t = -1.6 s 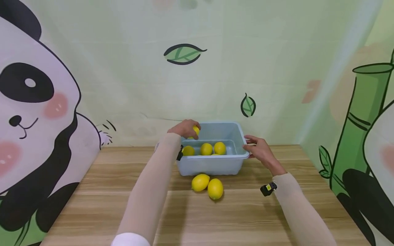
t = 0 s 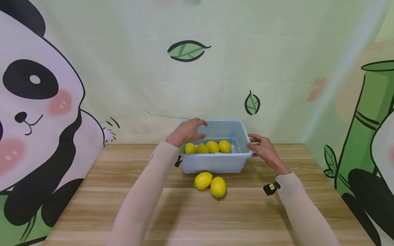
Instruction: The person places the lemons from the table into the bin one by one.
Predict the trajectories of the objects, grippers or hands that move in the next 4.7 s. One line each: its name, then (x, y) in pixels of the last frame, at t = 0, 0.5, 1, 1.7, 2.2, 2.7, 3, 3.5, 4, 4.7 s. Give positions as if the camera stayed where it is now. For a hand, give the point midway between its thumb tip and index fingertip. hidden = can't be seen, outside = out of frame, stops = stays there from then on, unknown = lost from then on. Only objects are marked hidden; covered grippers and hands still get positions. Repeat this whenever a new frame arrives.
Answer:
yellow lemon: (219, 187) (219, 187) (219, 187) (219, 187) (219, 187) (219, 187) (220, 189) (219, 196) (217, 202) (215, 198)
left hand: (203, 131) (208, 134) (211, 142) (220, 168) (220, 179) (221, 184) (222, 188) (220, 195) (219, 201) (215, 197)

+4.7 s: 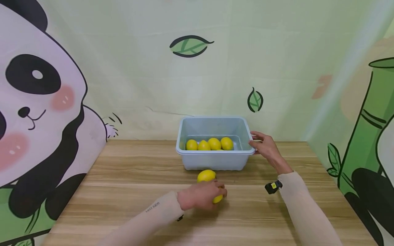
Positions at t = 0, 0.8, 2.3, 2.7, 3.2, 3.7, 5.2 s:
yellow lemon: (216, 195) (209, 170) (200, 129) (200, 124) (198, 120) (197, 121) (203, 137)
left hand: (217, 194) (211, 170) (203, 132) (203, 128) (201, 125) (200, 125) (203, 125)

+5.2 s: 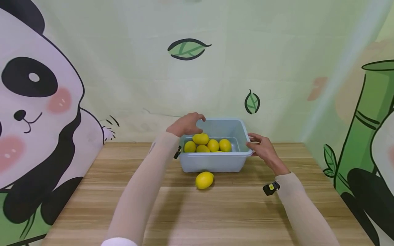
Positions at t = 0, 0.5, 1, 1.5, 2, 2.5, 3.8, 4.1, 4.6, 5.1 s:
left hand: (201, 126) (204, 128) (203, 134) (200, 145) (201, 156) (203, 171) (205, 178) (204, 182) (204, 182) (206, 174)

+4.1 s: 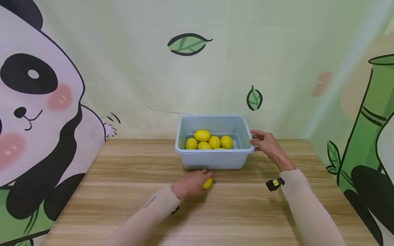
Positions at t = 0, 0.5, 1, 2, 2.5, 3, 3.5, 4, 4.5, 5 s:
yellow lemon: (206, 182) (205, 182) (206, 173) (208, 142) (209, 129) (208, 124) (204, 125) (196, 129) (194, 131) hidden
left hand: (206, 179) (205, 179) (207, 172) (208, 142) (211, 132) (209, 127) (205, 128) (199, 130) stops

